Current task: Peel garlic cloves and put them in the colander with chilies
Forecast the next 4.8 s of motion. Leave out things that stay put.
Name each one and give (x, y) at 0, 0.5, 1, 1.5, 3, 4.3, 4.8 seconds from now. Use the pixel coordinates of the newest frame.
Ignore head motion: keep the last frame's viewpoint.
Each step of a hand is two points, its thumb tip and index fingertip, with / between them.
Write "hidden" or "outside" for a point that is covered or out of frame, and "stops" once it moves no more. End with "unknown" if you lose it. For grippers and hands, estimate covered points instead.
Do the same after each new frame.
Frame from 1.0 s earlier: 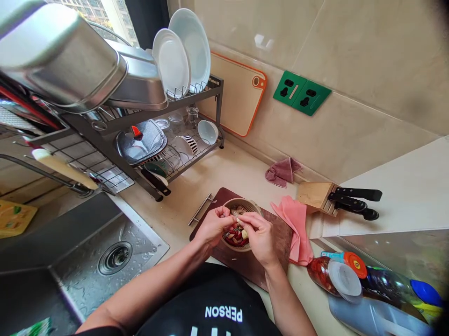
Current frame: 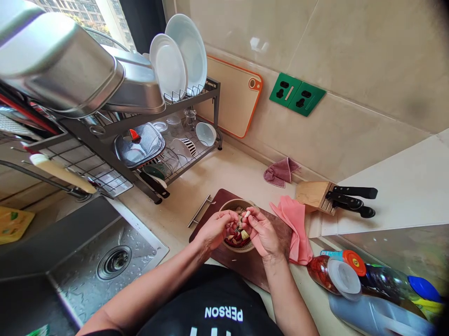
left hand: (239, 218)/(238, 221) (243, 221)/(233, 221) (244, 227)/(234, 225) (243, 224)/(232, 224) (239, 220)/(240, 216) (220, 203)/(221, 217) (222, 207)/(223, 214)
right hand: (249, 218)/(249, 210) (247, 217)/(248, 215) (244, 217)/(243, 218) (244, 218)/(243, 218) (245, 222)/(245, 219) (228, 223)/(228, 228) (233, 220)/(224, 218)

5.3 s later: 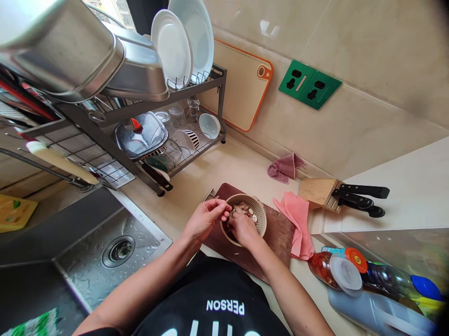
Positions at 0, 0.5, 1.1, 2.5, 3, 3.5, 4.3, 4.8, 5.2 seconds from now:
left hand: (228, 205)/(228, 208) (228, 201)/(225, 211) (234, 201)/(234, 212) (214, 193)/(211, 196) (218, 198)/(215, 199) (240, 214)/(234, 211) (250, 226)/(241, 220) (248, 225)/(236, 220) (245, 220)/(233, 219)
right hand: (231, 226)/(229, 230) (233, 224)/(231, 224) (230, 214)/(226, 219) (249, 215)/(249, 212) (246, 217)/(247, 214) (255, 220)/(252, 215) (250, 223)/(246, 224) (247, 221)/(243, 223) (246, 217)/(243, 219)

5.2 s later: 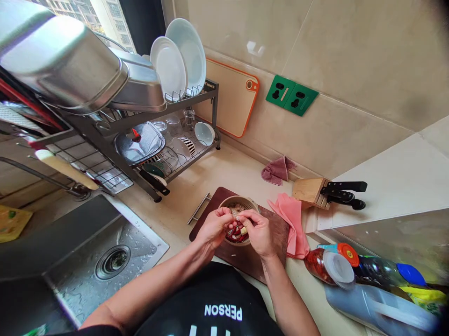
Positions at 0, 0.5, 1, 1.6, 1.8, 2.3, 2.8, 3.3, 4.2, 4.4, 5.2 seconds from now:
garlic clove: (236, 217) (240, 218) (246, 214) (240, 216) (241, 216) (240, 217) (234, 215) (235, 217) (241, 215) (241, 215) (237, 216)
left hand: (239, 218)/(228, 218) (243, 219)/(236, 218) (238, 219)/(234, 219) (244, 219)/(239, 230) (244, 218)/(239, 231) (243, 218)/(238, 232) (235, 218)/(230, 231) (236, 219)/(230, 232) (235, 220)/(238, 225) (238, 214)/(236, 229) (236, 220)/(231, 230)
right hand: (240, 216)/(238, 217) (244, 215)/(244, 211) (251, 210)/(249, 208) (245, 214)/(238, 215) (245, 214)/(237, 216) (244, 216)/(236, 217) (238, 215)/(233, 213) (239, 215)/(236, 213) (243, 215)/(243, 213) (244, 216)/(242, 216) (241, 216)/(239, 214)

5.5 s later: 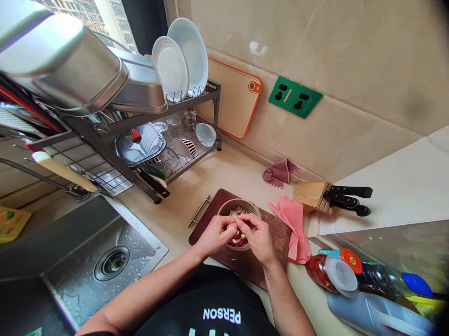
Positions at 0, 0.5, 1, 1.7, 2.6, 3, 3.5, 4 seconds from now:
garlic clove: (236, 219) (241, 220) (246, 218) (244, 214) hidden hidden hidden hidden
left hand: (237, 226)/(232, 236) (236, 228)/(232, 239) (233, 227)/(237, 229) (229, 220)/(229, 220) (220, 201)/(216, 215) (222, 206)/(223, 213) (222, 205)/(222, 214) (221, 204)/(219, 214)
right hand: (239, 222)/(236, 219) (247, 215)/(241, 219) (249, 218)/(247, 215) (247, 213)/(244, 211) (233, 218)/(229, 214) (232, 217)/(226, 207) (231, 216)/(229, 220) (236, 215)/(234, 217)

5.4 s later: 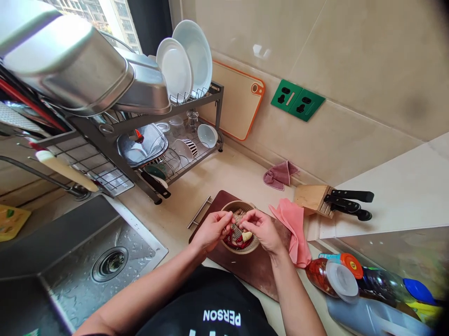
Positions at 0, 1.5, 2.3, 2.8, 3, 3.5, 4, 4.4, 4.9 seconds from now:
left hand: (235, 213)/(234, 223) (236, 226)/(231, 235) (238, 227)/(236, 241) (241, 221)/(241, 223) (243, 220)/(241, 221) (243, 221)/(240, 225) (238, 221)/(235, 223) (237, 220)/(235, 222) (238, 225)/(236, 226)

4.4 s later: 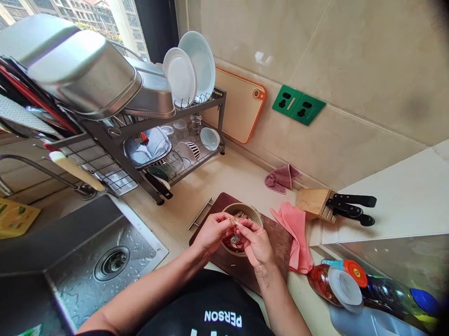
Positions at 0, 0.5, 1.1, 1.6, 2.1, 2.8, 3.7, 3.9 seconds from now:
garlic clove: (236, 222) (238, 224) (241, 224) (239, 223) (240, 226) (248, 222) (244, 224) (243, 224)
left hand: (237, 222)/(235, 224) (237, 227)/(236, 228) (241, 226)/(238, 226) (239, 228)/(237, 228) (239, 228)/(237, 229) (238, 227)/(236, 226) (245, 226)/(243, 230) (244, 226)/(242, 229)
right hand: (240, 225)/(242, 222) (241, 226)/(242, 222) (243, 223)/(243, 223) (242, 223)/(241, 224) (242, 226)/(243, 226) (252, 222)/(252, 218) (246, 223)/(246, 225) (245, 222)/(245, 225)

